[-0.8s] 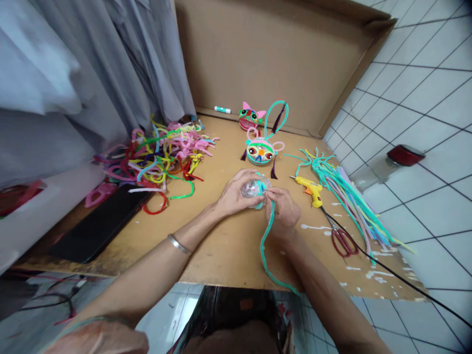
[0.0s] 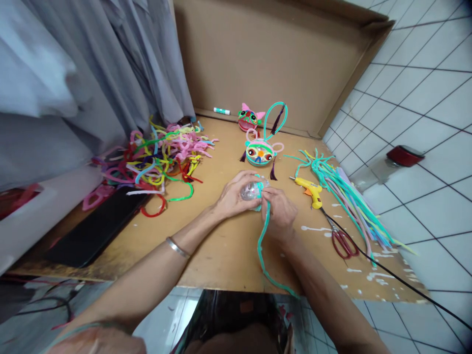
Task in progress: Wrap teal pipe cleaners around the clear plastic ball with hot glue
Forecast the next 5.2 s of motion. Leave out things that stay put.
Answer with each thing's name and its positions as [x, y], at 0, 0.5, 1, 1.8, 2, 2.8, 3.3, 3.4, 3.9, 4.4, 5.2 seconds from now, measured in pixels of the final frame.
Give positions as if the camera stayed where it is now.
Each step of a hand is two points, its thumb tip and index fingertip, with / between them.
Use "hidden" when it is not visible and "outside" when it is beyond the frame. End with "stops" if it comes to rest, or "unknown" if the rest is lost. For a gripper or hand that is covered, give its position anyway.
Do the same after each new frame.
teal pipe cleaner strand: [260, 243] [265, 241] [265, 242] [272, 239] stops
right hand: [264, 199]/[258, 198] [266, 195]/[261, 195] [264, 195]/[260, 196] [265, 193]/[262, 195] [265, 192]/[262, 194] [267, 189]/[268, 193] stops

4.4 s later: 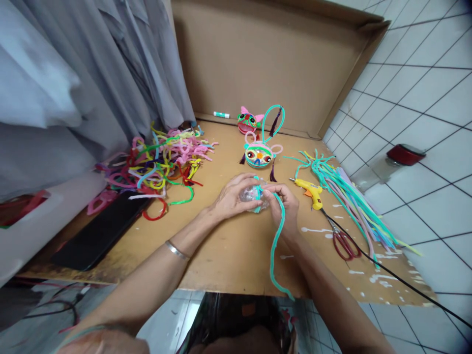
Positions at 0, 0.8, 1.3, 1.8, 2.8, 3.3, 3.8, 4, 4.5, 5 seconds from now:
teal pipe cleaner strand: [275, 241] [274, 241] [276, 241] [274, 242] [271, 241] [275, 238] [275, 235] [267, 241] [241, 239] [245, 242]
left hand: [261, 204]/[260, 185] [262, 207]/[262, 186] [262, 206]/[261, 185] [261, 207]/[261, 185] [262, 217]/[265, 182] [261, 212]/[263, 184] [262, 212]/[263, 185] [261, 210]/[262, 184] [261, 212]/[263, 185] [260, 215]/[266, 186]
right hand: [265, 190]/[265, 194] [265, 190]/[265, 194] [267, 192]/[267, 196] [265, 193]/[265, 197] [265, 191]/[263, 194] [266, 190]/[264, 191] [269, 196]/[263, 192] [266, 200]/[260, 194] [264, 205]/[260, 194] [262, 203]/[259, 191]

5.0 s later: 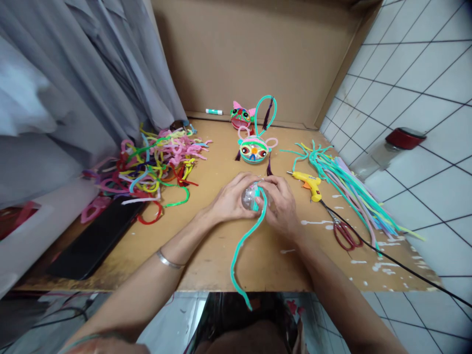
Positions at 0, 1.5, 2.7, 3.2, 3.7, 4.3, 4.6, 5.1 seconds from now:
clear plastic ball: [254, 198] [255, 197] [255, 196] [254, 196] [253, 195] [253, 194] [251, 191] [246, 184]
teal pipe cleaner strand: [243, 240] [264, 241] [262, 238] [276, 236] [267, 239] [262, 244] [241, 232] [248, 229]
left hand: [258, 211]/[262, 181] [260, 213]/[262, 182] [260, 211]/[263, 181] [261, 210]/[264, 180] [261, 210]/[263, 180] [260, 208]/[262, 180] [257, 206]/[257, 178] [253, 190]/[241, 169]
right hand: [258, 199]/[254, 186] [265, 192]/[256, 187] [266, 192]/[262, 185] [269, 190]/[261, 190] [266, 197]/[256, 196] [268, 197]/[262, 199] [254, 203]/[249, 191] [299, 176]/[312, 177]

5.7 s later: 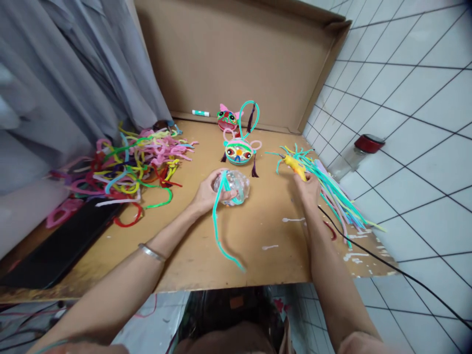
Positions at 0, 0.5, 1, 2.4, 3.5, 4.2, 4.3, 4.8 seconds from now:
clear plastic ball: [232, 188] [237, 192] [237, 195] [238, 198] [238, 199] [239, 199] [239, 197] [229, 183]
teal pipe cleaner strand: [216, 228] [219, 229] [210, 235] [209, 238] [207, 239] [205, 236] [205, 236] [227, 220]
yellow hot glue gun: [296, 168] [270, 168] [267, 168] [266, 168] [266, 170] [276, 165] [281, 167] [283, 179]
left hand: [238, 195]/[228, 173] [240, 200]/[235, 176] [238, 203]/[237, 179] [238, 209]/[241, 182] [239, 209]/[241, 182] [239, 208]/[241, 182] [239, 207]/[240, 180] [236, 192]/[227, 168]
right hand: [295, 174]/[298, 178] [271, 181]/[279, 169] [269, 182]/[275, 170] [272, 182]/[276, 170] [274, 183]/[276, 170] [279, 180]/[284, 170] [282, 179]/[287, 173] [284, 185]/[291, 183]

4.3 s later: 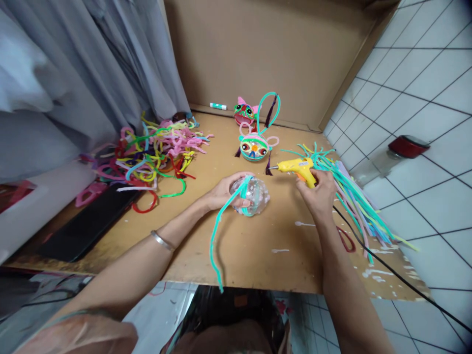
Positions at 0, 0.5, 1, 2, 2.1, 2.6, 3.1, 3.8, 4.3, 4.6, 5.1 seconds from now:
clear plastic ball: [251, 196] [242, 180] [240, 179] [244, 186] stops
teal pipe cleaner strand: [214, 232] [237, 218] [243, 216] [301, 208] [304, 211] [300, 212] [298, 217] [294, 239] [285, 248] [283, 250] [279, 253]
yellow hot glue gun: [299, 167] [299, 181] stops
left hand: [250, 206]/[253, 178] [248, 190]/[240, 165] [246, 191]/[243, 165] [249, 198]/[249, 171] [249, 198]/[249, 171] [249, 197]/[249, 171] [250, 198]/[249, 171] [248, 198]/[249, 172] [250, 199]/[248, 172] [249, 198]/[246, 169] [248, 198]/[247, 174]
right hand: [298, 180]/[304, 175] [299, 187]/[306, 186] [260, 186]/[264, 172] [263, 184]/[254, 186] [262, 183]/[253, 186] [258, 186]/[250, 191] [255, 189]/[248, 194] [249, 193]/[246, 194] stops

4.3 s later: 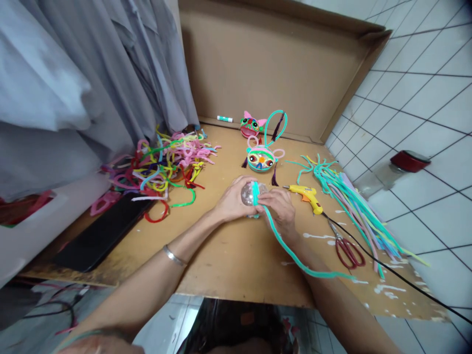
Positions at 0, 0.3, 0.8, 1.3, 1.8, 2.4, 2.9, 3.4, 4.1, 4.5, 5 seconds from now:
teal pipe cleaner strand: [296, 261] [294, 263] [290, 265] [290, 262] [293, 259] [290, 260] [287, 267] [250, 243] [238, 241] [240, 245] [247, 246]
left hand: [259, 210]/[257, 184] [258, 209]/[255, 180] [257, 209]/[256, 186] [260, 208]/[257, 182] [263, 207]/[259, 183] [264, 208]/[263, 187] [261, 220]/[264, 188] [260, 212]/[256, 185] [258, 202]/[247, 179] [258, 206]/[250, 180] [259, 208]/[252, 181]
right hand: [258, 206]/[256, 205] [257, 207]/[255, 205] [257, 207]/[254, 206] [258, 206]/[256, 204] [259, 205]/[257, 203] [259, 204]/[258, 203] [260, 204]/[259, 203] [257, 208]/[251, 199] [299, 195]/[317, 197] [304, 193]/[313, 195] [304, 189]/[310, 183]

